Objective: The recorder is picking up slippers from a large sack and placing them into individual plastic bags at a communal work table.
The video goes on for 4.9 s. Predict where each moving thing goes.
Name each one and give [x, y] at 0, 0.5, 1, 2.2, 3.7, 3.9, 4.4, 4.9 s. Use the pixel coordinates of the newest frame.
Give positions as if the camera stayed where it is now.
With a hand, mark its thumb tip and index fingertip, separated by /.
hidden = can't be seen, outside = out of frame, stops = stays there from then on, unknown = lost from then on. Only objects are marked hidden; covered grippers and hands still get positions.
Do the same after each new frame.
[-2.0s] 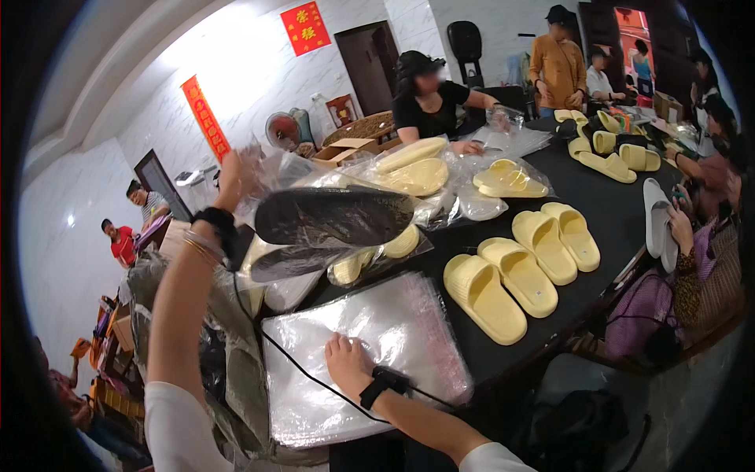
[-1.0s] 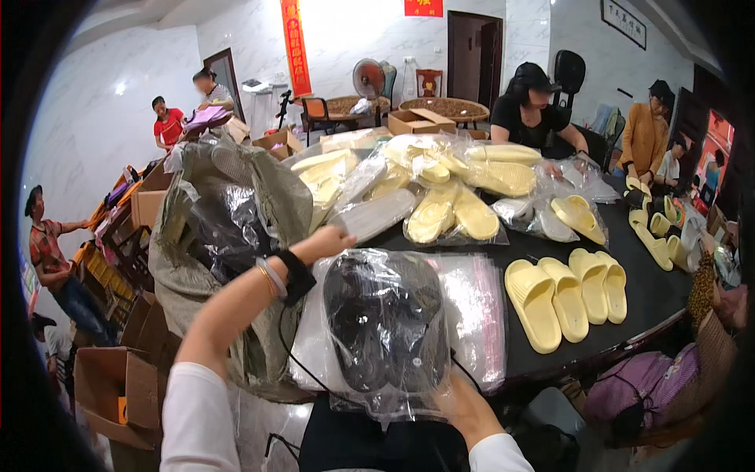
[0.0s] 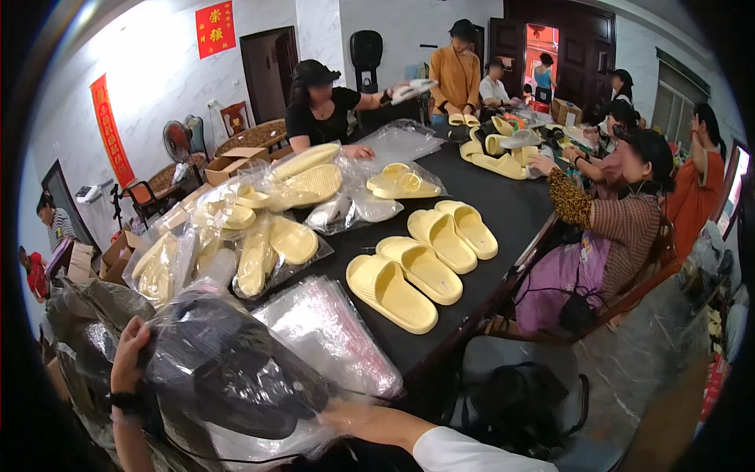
pair of black slippers: [230, 372] [199, 291] [256, 376] [252, 381] [390, 264] [286, 290] [257, 421] [319, 327]
clear plastic bag: [234, 375] [188, 290] [269, 375] [257, 380] [246, 391] stops
left hand: [149, 328]/[146, 335] [162, 413]/[172, 399] [198, 404]/[209, 409] [241, 436]/[211, 418] [261, 435]/[223, 419] [254, 435]/[224, 419] [265, 447]/[237, 430] [257, 430]/[230, 413]
right hand: [315, 421]/[309, 410] [258, 372]/[238, 344] [339, 348]/[326, 318] [339, 304]/[328, 308] [402, 259]/[407, 240] [326, 289]/[327, 276] [265, 421]/[265, 408] [329, 315]/[337, 307]

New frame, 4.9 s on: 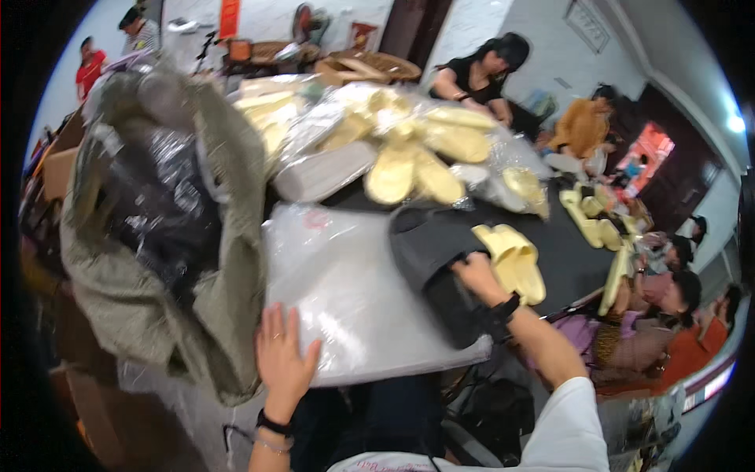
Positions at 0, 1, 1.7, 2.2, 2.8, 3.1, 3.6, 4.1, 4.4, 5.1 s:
pair of black slippers: [444, 269] [369, 292] [513, 252] [540, 250] stops
pair of black slippers: hidden hidden [153, 197] [153, 197] [153, 197] [153, 197] [153, 197] [164, 206] [171, 162] [327, 299]
clear plastic bag: hidden hidden [137, 191] [137, 191] [137, 191] [137, 191] [137, 191] [144, 191] [135, 160] [340, 294]
left hand: [314, 341]/[289, 311] [305, 346]/[280, 316] [313, 345]/[287, 315] [313, 339]/[286, 310] [228, 265]/[211, 251] [195, 239]/[197, 247] [206, 233]/[192, 266] [176, 212]/[157, 210] [251, 292]/[179, 227] [257, 286]/[240, 270]
right hand: [445, 263]/[448, 259] [375, 288]/[384, 281] [530, 226]/[533, 214] [380, 248]/[372, 242] [375, 263]/[366, 263] [375, 262]/[366, 263] [376, 260]/[367, 261] [375, 259]/[366, 260] [379, 260]/[369, 262] [410, 224]/[375, 235]

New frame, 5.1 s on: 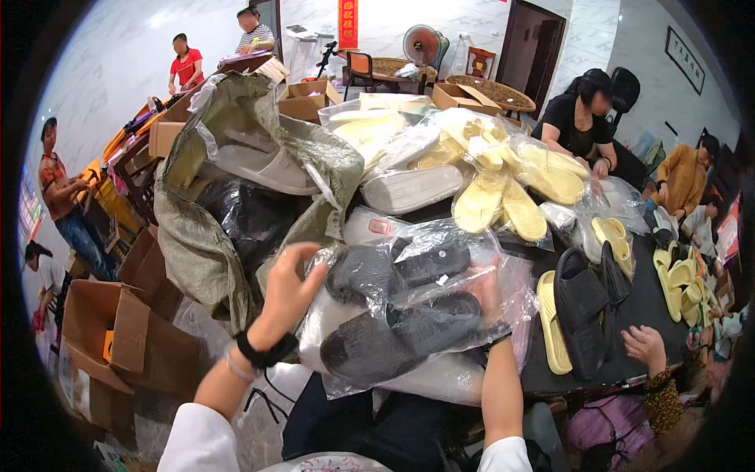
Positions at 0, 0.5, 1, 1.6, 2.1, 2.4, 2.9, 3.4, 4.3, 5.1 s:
pair of black slippers: [395, 307] [411, 311] [415, 294] [420, 298] [420, 298] [420, 298] [420, 298] [420, 298] [473, 303] [399, 305]
clear plastic bag: [407, 304] [414, 311] [435, 301] [438, 309] [429, 304] stops
left hand: [324, 268]/[314, 251] [343, 368]/[339, 374] [323, 316]/[306, 289] [353, 329]/[336, 299] [359, 331]/[341, 299] [358, 333]/[340, 301] [359, 332]/[342, 300] [362, 334]/[344, 302] [371, 339]/[347, 303] [379, 348]/[361, 310]
right hand: [495, 256]/[459, 259] [483, 275]/[480, 275] [524, 286]/[524, 282] [572, 328]/[579, 317] [516, 316]/[520, 300] [498, 338]/[518, 319] [509, 322]/[482, 314] [486, 324]/[478, 312] [496, 310]/[511, 299] [420, 311]/[431, 297]

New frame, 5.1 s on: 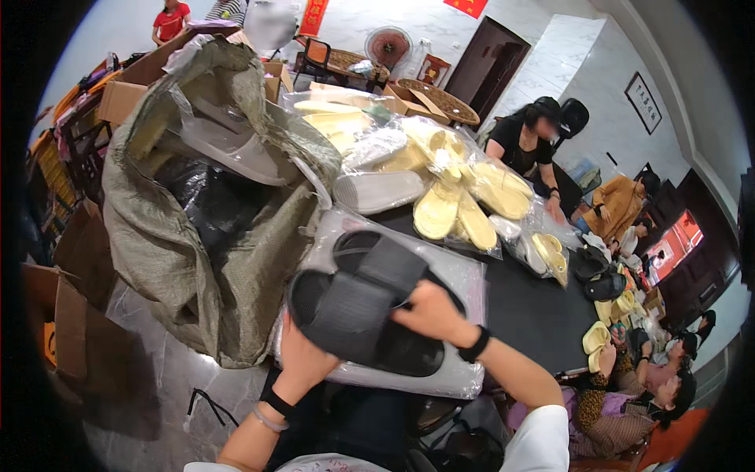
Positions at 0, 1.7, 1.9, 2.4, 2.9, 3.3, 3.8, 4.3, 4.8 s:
pair of black slippers: [372, 304] [532, 315] stops
bagged white slippers: [234, 142] [234, 142] [234, 142] [234, 142] [234, 142] [248, 133] [319, 260] [375, 257] [370, 259]
left hand: [348, 347]/[328, 309] [347, 348]/[318, 304] [344, 349]/[313, 306] [244, 206]/[233, 197] [263, 165]/[261, 170] [221, 131]/[228, 137] [194, 162]/[215, 176] [299, 191]/[306, 189] [158, 162]/[143, 166]
right hand: [394, 309]/[401, 297] [390, 273]/[375, 267] [383, 278]/[366, 271] [384, 277]/[369, 272] [381, 280]/[363, 275] [380, 278]/[362, 274] [386, 275]/[360, 273] [419, 277]/[406, 269] [422, 275]/[407, 265]

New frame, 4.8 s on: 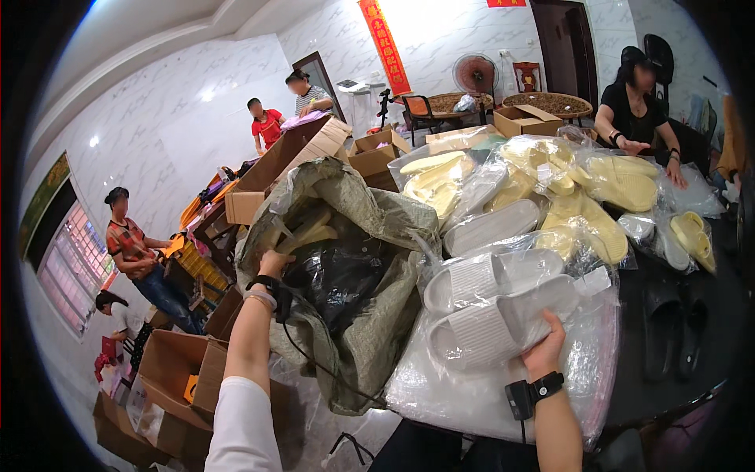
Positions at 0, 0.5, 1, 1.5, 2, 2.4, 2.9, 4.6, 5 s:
bagged black slippers: [336, 277] [350, 282] [367, 225] [534, 204] stops
bagged yellow slippers: hidden hidden hidden [286, 245] [286, 245] [293, 240] [295, 211] [526, 184] [526, 184]
left hand: [297, 250]/[285, 255] [325, 280]/[311, 261] [322, 189]/[322, 181] [469, 229]/[453, 220] [292, 261]/[288, 266] [289, 268]/[282, 265] [263, 201]/[265, 208] [282, 215]/[250, 198] [290, 241]/[286, 237]

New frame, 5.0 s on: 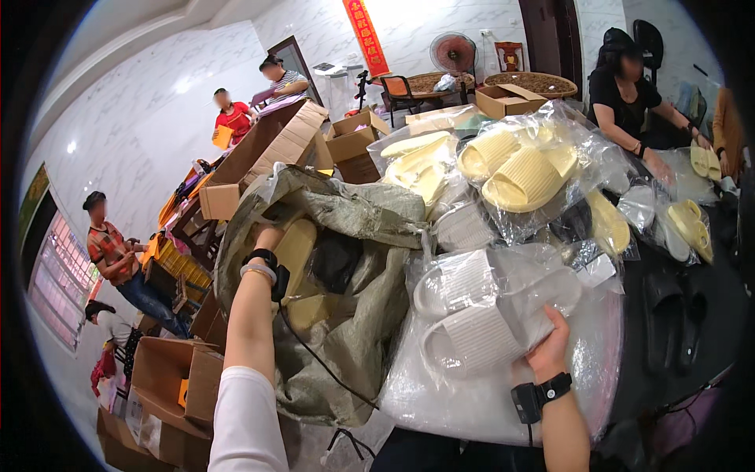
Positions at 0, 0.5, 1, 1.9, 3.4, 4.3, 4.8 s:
bagged black slippers: hidden hidden [332, 184] [667, 217] stops
bagged yellow slippers: [295, 254] [295, 254] [295, 254] [295, 254] [352, 216] [601, 155] [601, 155]
left hand: [289, 237]/[285, 233] [313, 219]/[311, 210] [312, 176]/[303, 172] [526, 223]/[539, 204] [324, 261]/[314, 238] [442, 368]/[438, 338] [457, 388]/[428, 348]
right hand: [548, 307]/[537, 300] [555, 316]/[544, 309] [552, 310]/[540, 303] [542, 306]/[531, 299] [545, 307]/[534, 299] [545, 306]/[533, 299] [554, 291]/[546, 283]

